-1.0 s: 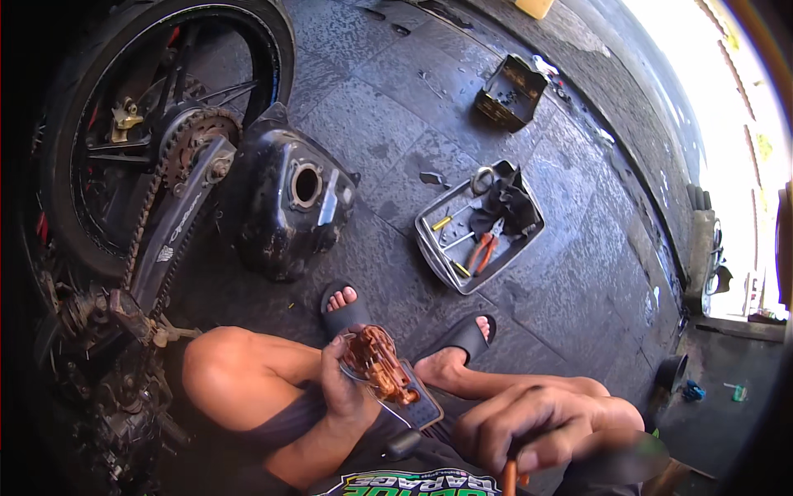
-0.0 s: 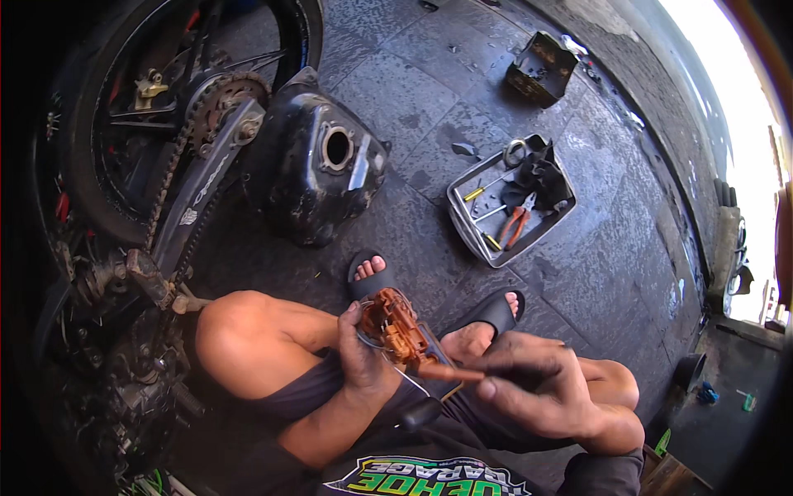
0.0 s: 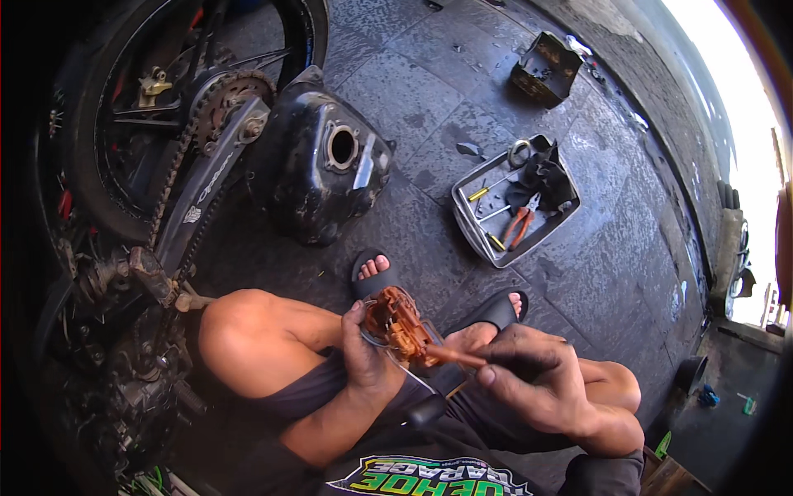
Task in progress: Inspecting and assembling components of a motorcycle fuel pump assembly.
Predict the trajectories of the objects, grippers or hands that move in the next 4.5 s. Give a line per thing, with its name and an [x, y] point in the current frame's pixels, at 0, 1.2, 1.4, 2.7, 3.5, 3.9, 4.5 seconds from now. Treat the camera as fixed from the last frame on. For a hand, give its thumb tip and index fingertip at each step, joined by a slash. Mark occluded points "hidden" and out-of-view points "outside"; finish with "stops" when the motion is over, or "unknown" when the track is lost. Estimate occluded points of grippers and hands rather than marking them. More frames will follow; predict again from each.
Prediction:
rusty orange fuel pump assembly with black float: [399, 330] [408, 330] [409, 331] [433, 318] [407, 330] [418, 328] [458, 264]
small orange plastic tube: [455, 356] [433, 326] [431, 327] hidden hidden hidden hidden
left hand: [354, 303]/[384, 285] [361, 309]/[381, 298] [362, 310]/[386, 299] [347, 306]/[404, 267] [363, 302]/[400, 289] [367, 300]/[395, 279] [405, 321]/[419, 303]
right hand: [484, 390]/[468, 378] [451, 350]/[456, 341] [446, 350]/[453, 341] [450, 365]/[464, 306] [472, 326]/[472, 320] [483, 330]/[465, 315] [433, 314]/[457, 249]

